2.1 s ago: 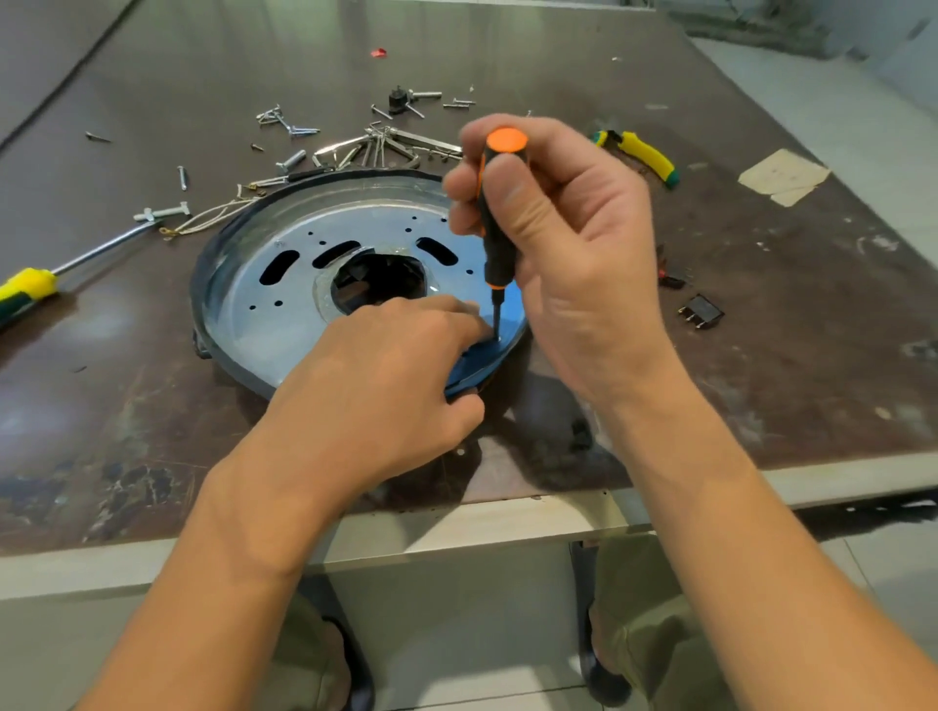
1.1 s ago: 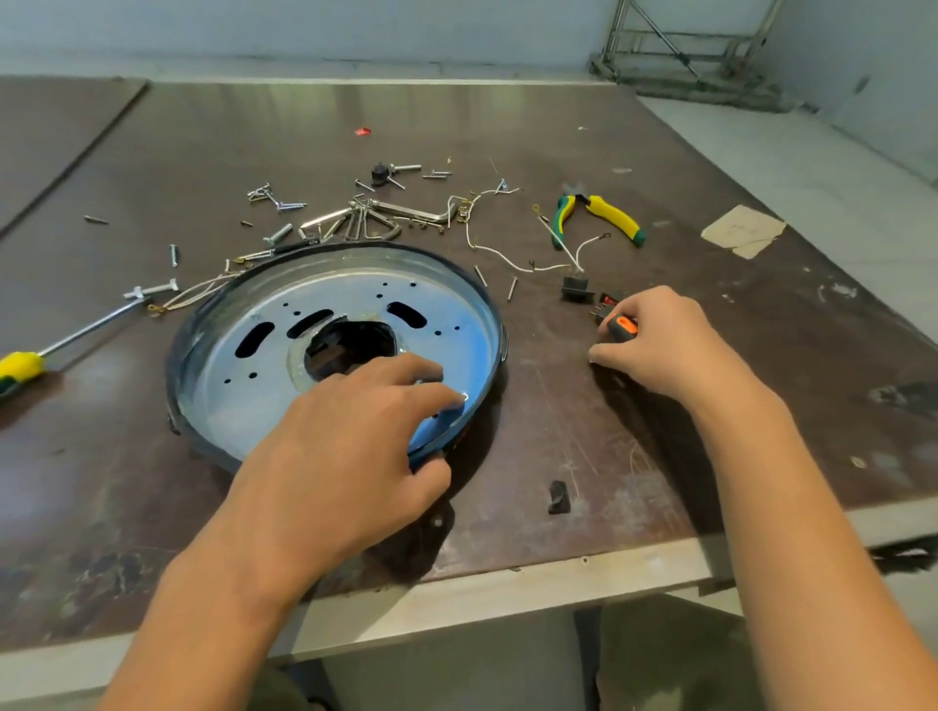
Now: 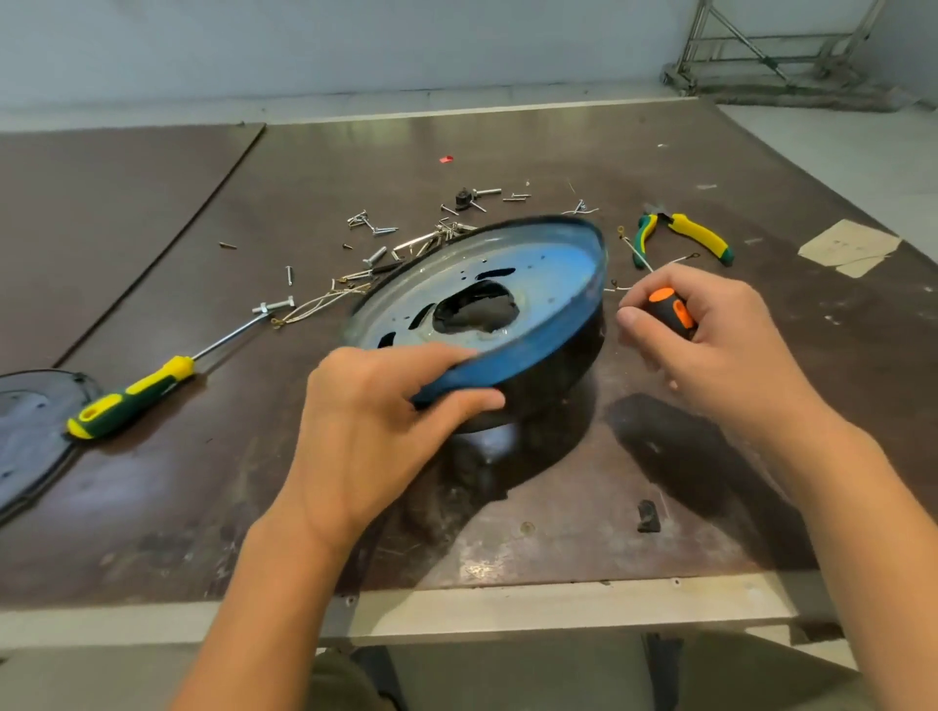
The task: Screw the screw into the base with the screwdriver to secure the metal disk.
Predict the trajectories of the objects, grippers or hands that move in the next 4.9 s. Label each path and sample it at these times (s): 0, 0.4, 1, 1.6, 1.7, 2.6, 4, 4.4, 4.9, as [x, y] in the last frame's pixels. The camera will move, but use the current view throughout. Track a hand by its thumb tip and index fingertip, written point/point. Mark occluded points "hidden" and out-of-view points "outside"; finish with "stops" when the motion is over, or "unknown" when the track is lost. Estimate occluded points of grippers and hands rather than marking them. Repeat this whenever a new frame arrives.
round black base with blue metal disk: [481, 323] [431, 260] [466, 267] [490, 255] [494, 254] [479, 258] [466, 324] [461, 334] [450, 340]
black and orange screwdriver: [674, 317] [604, 347] [582, 357] [586, 408] [582, 415] [588, 427] [641, 491] [713, 434] [684, 354]
left hand: [498, 393]/[484, 365] [366, 272]/[378, 268] [397, 278]/[416, 307] [468, 320]/[461, 318] [469, 319]/[466, 317] [496, 335]/[472, 321] [550, 384]/[528, 387] [555, 401]/[524, 407] [547, 417]/[530, 391]
right hand: [618, 314]/[620, 317] [532, 347]/[530, 339] [510, 331]/[517, 331] [539, 328]/[542, 333] [541, 333]/[543, 333] [559, 333]/[551, 344] [586, 393]/[586, 422] [666, 341]/[629, 335] [626, 288]/[620, 285]

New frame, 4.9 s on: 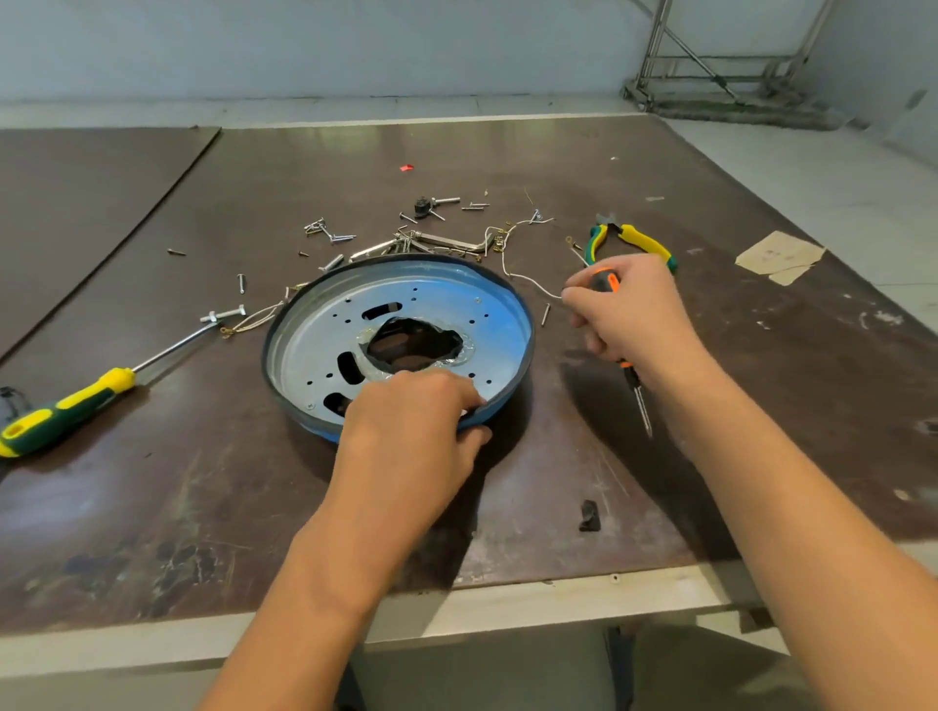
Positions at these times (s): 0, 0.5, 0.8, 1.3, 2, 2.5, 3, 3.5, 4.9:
black and orange screwdriver: [626, 359] [562, 310] [533, 286] [565, 289] [646, 343] [529, 369] [524, 358] [522, 375] [525, 354]
silver screw: [545, 314] hidden hidden hidden [584, 328] [492, 389] [481, 397] [472, 402] hidden
left hand: [494, 422]/[479, 398] [474, 436]/[465, 402] [470, 432]/[463, 398] [472, 432]/[462, 406] [474, 429]/[467, 384] [490, 433]/[483, 373] [492, 429]/[485, 374] [488, 425]/[487, 376] [488, 393]/[476, 408]
right hand: [572, 297]/[565, 293] [522, 282]/[518, 289] [523, 308]/[544, 308] [536, 311]/[566, 313] [588, 316]/[565, 302] [485, 377]/[468, 376] [471, 378]/[471, 372] [465, 384]/[471, 396] [490, 354]/[495, 346]

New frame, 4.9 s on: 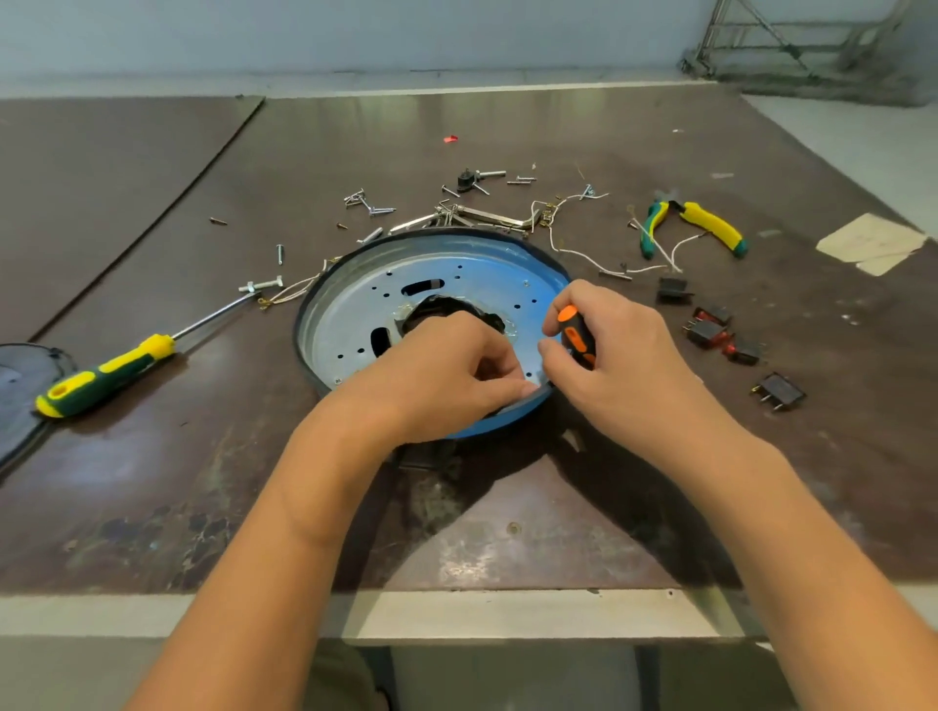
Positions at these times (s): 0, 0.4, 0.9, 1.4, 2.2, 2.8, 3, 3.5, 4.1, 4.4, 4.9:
left hand: [535, 379]/[521, 395] [524, 384]/[528, 394] [539, 371]/[521, 378] [537, 373]/[537, 375] [537, 377]/[507, 402] [527, 373]/[515, 397] [529, 381]/[516, 405] [527, 389]/[530, 397] [524, 389]/[522, 398] [527, 384]/[522, 403] [535, 385]/[525, 392]

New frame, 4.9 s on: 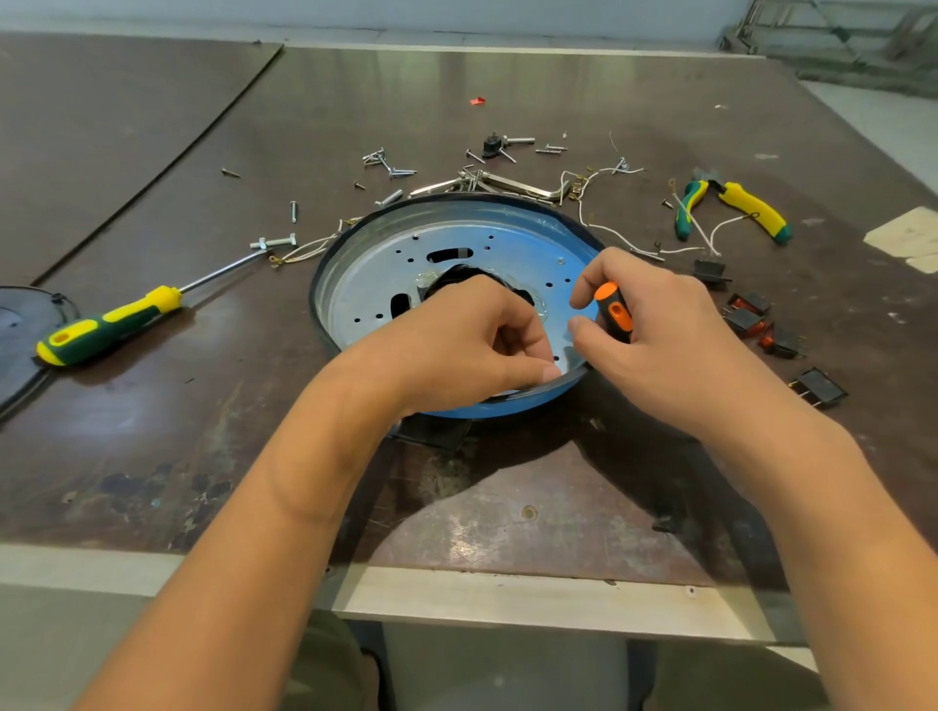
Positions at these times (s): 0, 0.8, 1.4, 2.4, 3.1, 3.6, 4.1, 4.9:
black and orange screwdriver: [616, 314] [615, 313] [615, 313] [619, 311] [617, 314] [621, 316] [606, 374] [628, 387]
left hand: [561, 363]/[551, 370] [564, 360]/[544, 379] [553, 364]/[559, 372] [559, 365]/[572, 356] [562, 365]/[558, 362] [560, 355]/[530, 387] [553, 404]/[526, 353] [546, 431]/[566, 362]
right hand: [567, 317]/[571, 301] [567, 317]/[571, 299] [568, 317]/[571, 301] [571, 314]/[576, 304] [567, 319]/[573, 312] [566, 325]/[572, 322] [524, 433]/[524, 388] [569, 401]/[541, 383]

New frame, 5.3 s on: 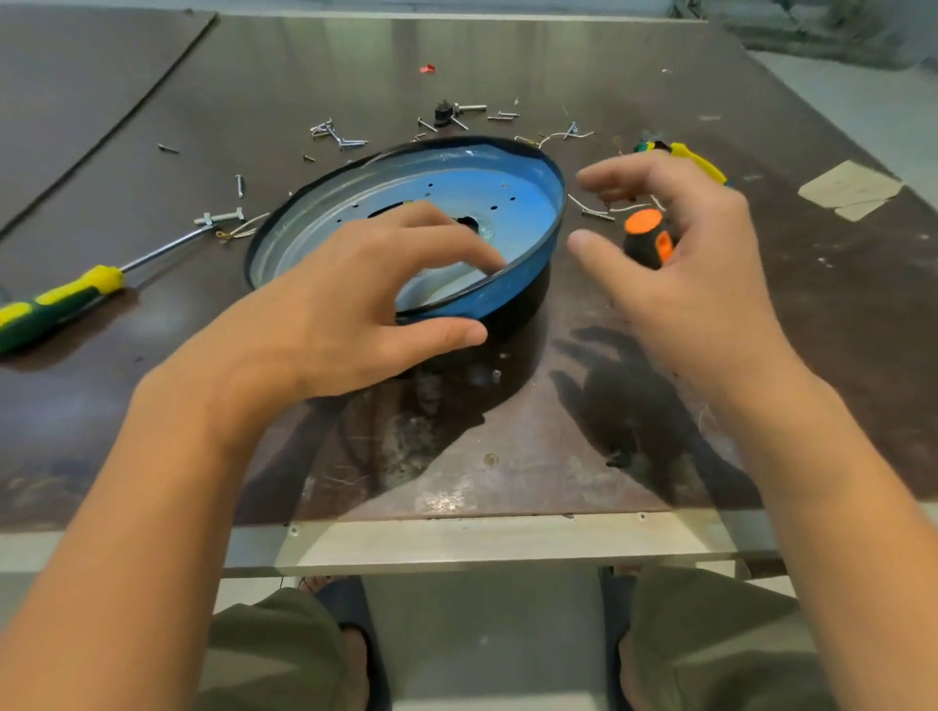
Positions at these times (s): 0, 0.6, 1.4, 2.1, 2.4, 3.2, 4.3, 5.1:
round black base with blue metal disk: [410, 242] [418, 185] [395, 173] [404, 193] [341, 116] [460, 121] [472, 81] [436, 247]
black and orange screwdriver: [651, 242] [554, 347] [551, 327] [576, 329] [523, 363] [613, 259] [605, 300] [655, 417]
small metal nut: hidden [495, 371] [495, 371] [495, 371] [486, 378] [548, 132] hidden hidden
left hand: [488, 325]/[504, 263] [440, 163]/[468, 167] [394, 152]/[430, 201] [469, 261]/[443, 240] [360, 162]/[323, 164] [466, 155]/[426, 182] [498, 174]/[471, 133] [529, 344]/[525, 311]
right hand: [579, 241]/[581, 190] [503, 249]/[484, 252] [487, 244]/[482, 256] [514, 368]/[515, 342] [483, 378]/[485, 371] [547, 147]/[546, 141] [559, 185]/[538, 192] [587, 299]/[636, 321]

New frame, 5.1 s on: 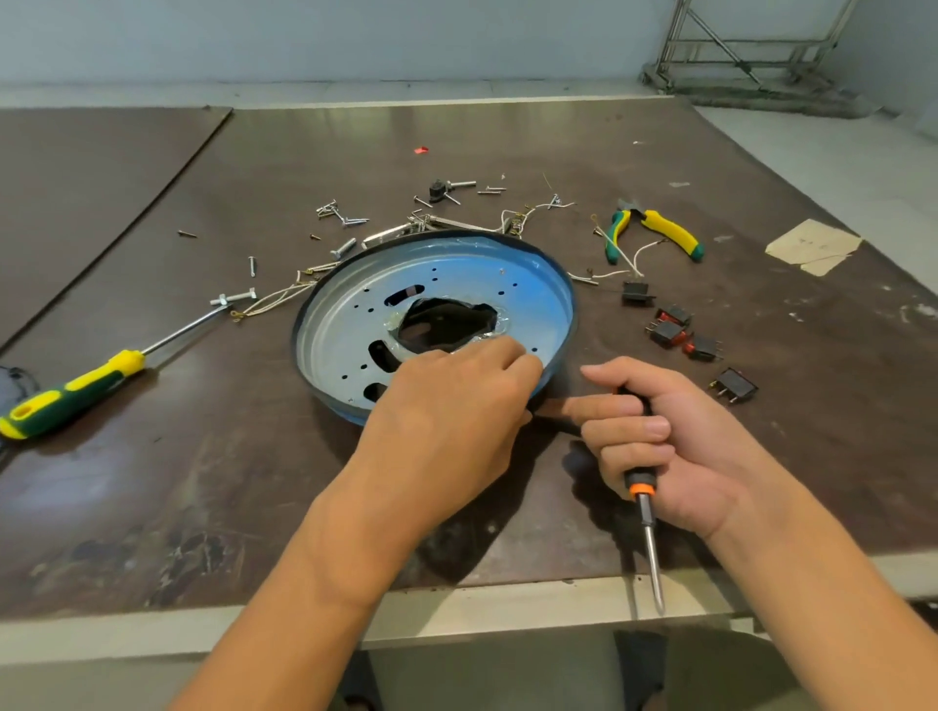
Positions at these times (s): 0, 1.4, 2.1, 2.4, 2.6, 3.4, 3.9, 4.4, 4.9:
black and orange screwdriver: [642, 484] [608, 296] [569, 302] [574, 298] [589, 290] [590, 300] [582, 296] [548, 300] [555, 296]
left hand: [523, 414]/[517, 384] [543, 416]/[537, 371] [531, 411]/[534, 381] [533, 409]/[533, 383] [539, 406]/[538, 375] [539, 407]/[536, 381] [532, 409]/[528, 392] stops
right hand: [571, 374]/[618, 393] [604, 251]/[625, 213] [581, 220]/[551, 223] [602, 217]/[563, 223] [621, 211]/[581, 216] [622, 223]/[585, 235] [606, 225]/[571, 233] [581, 223]/[527, 218] [572, 225]/[538, 212]

